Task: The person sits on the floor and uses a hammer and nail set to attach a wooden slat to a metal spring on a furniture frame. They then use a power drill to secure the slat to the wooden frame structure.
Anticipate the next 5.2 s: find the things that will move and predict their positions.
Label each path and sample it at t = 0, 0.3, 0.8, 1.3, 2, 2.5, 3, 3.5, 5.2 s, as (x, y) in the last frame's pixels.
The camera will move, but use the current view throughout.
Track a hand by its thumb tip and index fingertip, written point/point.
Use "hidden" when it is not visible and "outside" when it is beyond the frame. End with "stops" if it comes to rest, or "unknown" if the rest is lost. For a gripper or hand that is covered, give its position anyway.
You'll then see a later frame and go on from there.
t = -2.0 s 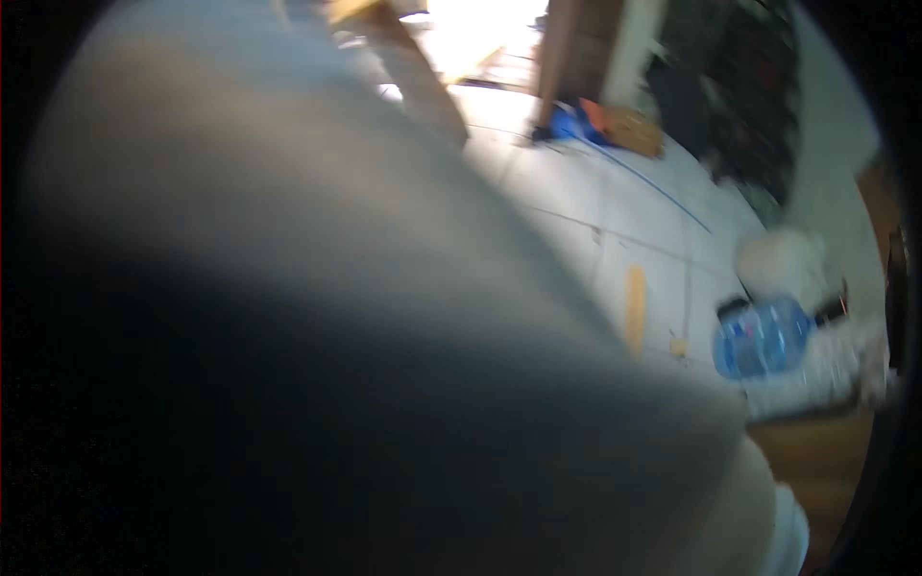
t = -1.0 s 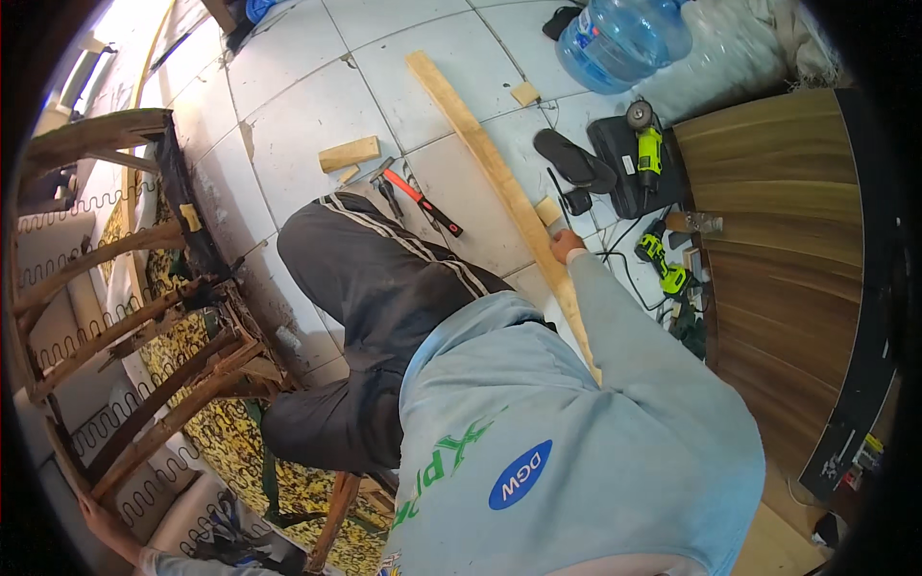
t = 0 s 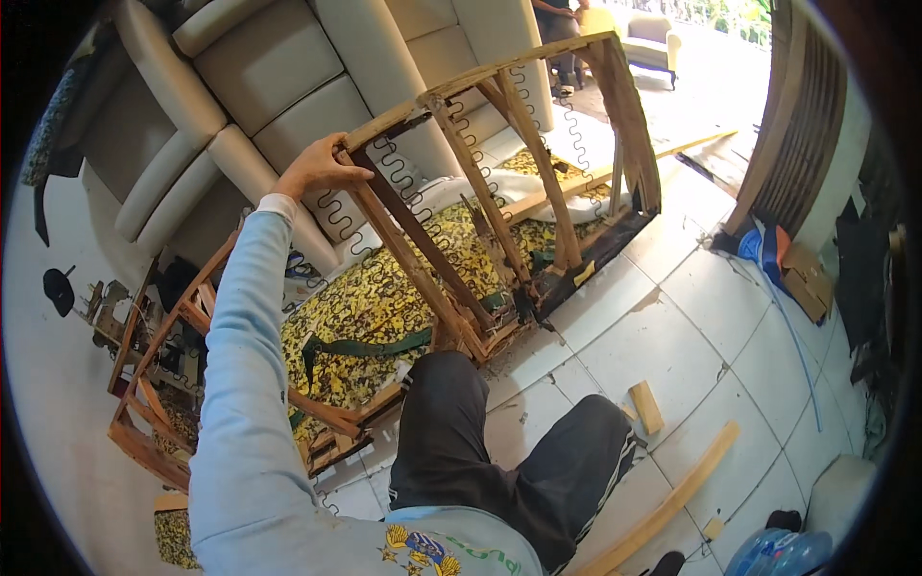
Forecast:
green angle grinder: outside (731, 563) (772, 458) (355, 40) (474, 11) (595, 95) (762, 257) (707, 542) outside
left hand: (365, 176)/(351, 142) (374, 177)/(353, 134) (415, 228)/(367, 182) (383, 73)/(472, 105) (495, 2)/(518, 35) (529, 172)/(498, 236) (362, 320)/(358, 347) (297, 362)/(297, 376) (403, 468)/(419, 438)
right hand: (685, 573)/(695, 573) (690, 563)/(703, 562) (737, 522)/(759, 501) outside/(446, 139) outside/(526, 23) (631, 78)/(641, 108) (764, 231)/(762, 247) (754, 524)/(738, 541) outside

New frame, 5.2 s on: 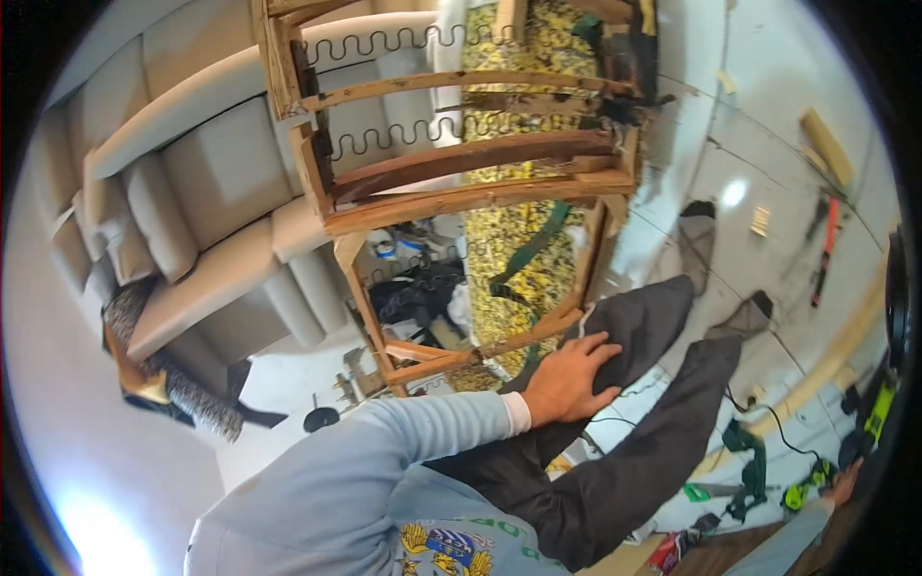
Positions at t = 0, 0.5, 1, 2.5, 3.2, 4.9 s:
long pale wooden plank: (810, 386) (810, 386) hidden hidden (225, 414) (357, 338)
left hand: (613, 389)/(615, 346) (619, 388)/(623, 341) (621, 385)/(625, 344) (165, 532)/(122, 437) (209, 441)/(207, 399) (334, 270)/(309, 250)

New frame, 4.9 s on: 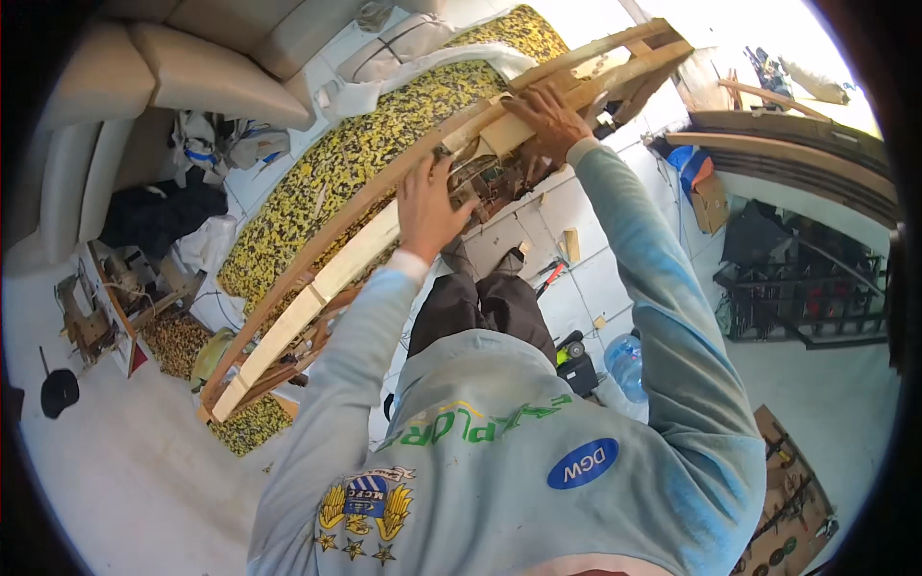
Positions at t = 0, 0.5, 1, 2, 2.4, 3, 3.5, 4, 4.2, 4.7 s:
long pale wooden plank: (363, 248) (375, 221) (373, 223) (367, 258) (374, 257) (320, 292) (344, 266) (353, 262) (376, 247) (393, 226)
left hand: (462, 202)/(438, 168) (463, 186)/(452, 144) (458, 186)/(450, 143) (451, 218)/(428, 172) (478, 193)/(450, 163) (411, 241)/(376, 195) (342, 298)/(304, 265) (331, 306)/(309, 286) (329, 313)/(307, 291) (319, 322)/(301, 302)
right hand: (526, 140)/(506, 103) (536, 125)/(513, 88) (538, 119)/(520, 97) (560, 124)/(545, 101) (558, 125)/(535, 97) (557, 125)/(539, 92) (559, 112)/(543, 88) (554, 126)/(533, 96) (557, 121)/(535, 95) (550, 128)/(529, 101)

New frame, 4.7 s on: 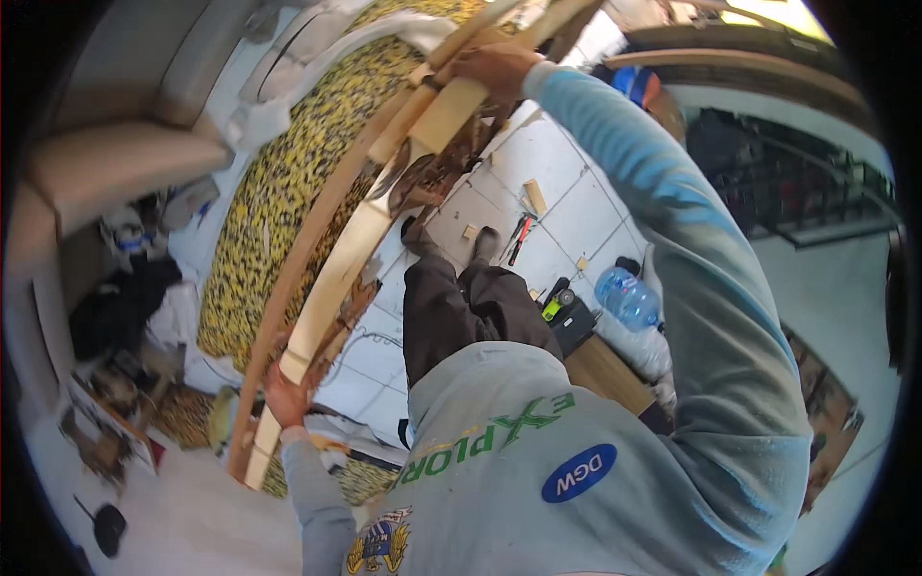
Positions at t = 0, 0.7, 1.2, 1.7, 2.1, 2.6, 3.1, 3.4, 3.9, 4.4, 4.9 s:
long pale wooden plank: (347, 259) (335, 266) (318, 300) (406, 145) (412, 128) (342, 275) (351, 272) (348, 280) (338, 260) (336, 277) (343, 237)
left hand: (309, 372)/(284, 359) (304, 373)/(275, 358) (404, 215)/(358, 175) (405, 193)/(380, 154) (401, 189)/(377, 153) (421, 192)/(390, 166) (428, 197)/(400, 167) (427, 195)/(398, 164) (417, 192)/(386, 166) (398, 186)/(363, 164) (393, 184)/(354, 161)
right hand: (487, 96)/(454, 72) (478, 93)/(445, 71) (481, 92)/(453, 70) (471, 88)/(440, 64) (512, 229)/(525, 204) (555, 333)/(557, 322) (502, 116)/(513, 102) (481, 101)/(507, 103) (495, 151)/(501, 149) (521, 388)/(529, 388) (531, 357)/(534, 353)

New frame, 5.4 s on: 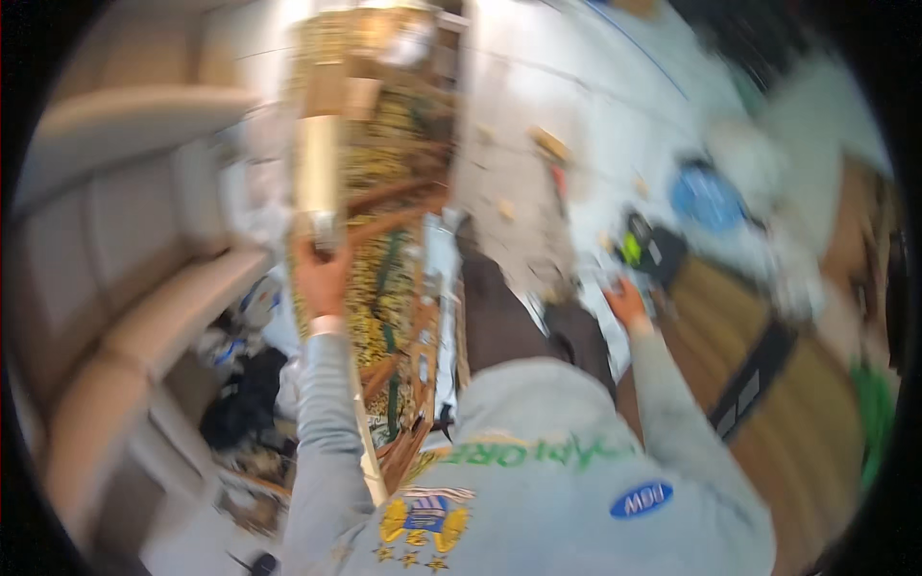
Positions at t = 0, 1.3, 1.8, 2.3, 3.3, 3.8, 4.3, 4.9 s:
long pale wooden plank: (326, 230) (258, 317) (331, 336) (354, 344) (352, 344) (348, 344) (339, 350) (364, 375)
thin black pen: hidden hidden (538, 150) (299, 224) (303, 151) (309, 134) (273, 104) (396, 243)
left hand: (350, 235)/(325, 228) (234, 287)/(215, 274) (357, 254)/(282, 247) (374, 249)/(299, 240) (378, 251)/(303, 240) (378, 254)/(301, 241) (372, 257)/(297, 244) (429, 298)/(348, 262)
right hand: (612, 294)/(622, 280) (601, 262)/(604, 263) (561, 164)/(554, 158) (283, 209)/(283, 208) (288, 135)/(294, 146) (290, 128)/(298, 137) (258, 87)/(258, 95) (413, 254)/(387, 215)

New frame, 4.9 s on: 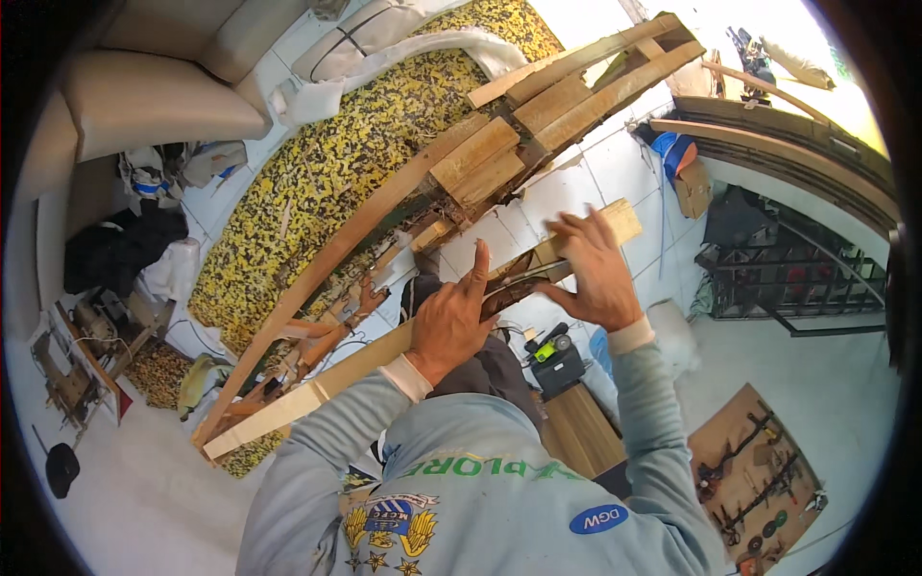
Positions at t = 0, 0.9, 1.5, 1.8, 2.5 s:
long pale wooden plank: (386, 350) (493, 342) (581, 300) (596, 318) (485, 328)
thin black pen: (539, 269) (621, 241) (580, 386) (544, 383) (524, 321)
left hand: (495, 319)/(474, 241) (512, 366)/(471, 336) (610, 395)/(638, 372) (533, 345)/(535, 317) (490, 325)/(478, 291)
right hand: (541, 286)/(559, 248) (613, 299)/(636, 253) (558, 399)/(579, 388) (555, 379)/(563, 388) (511, 306)/(508, 322)

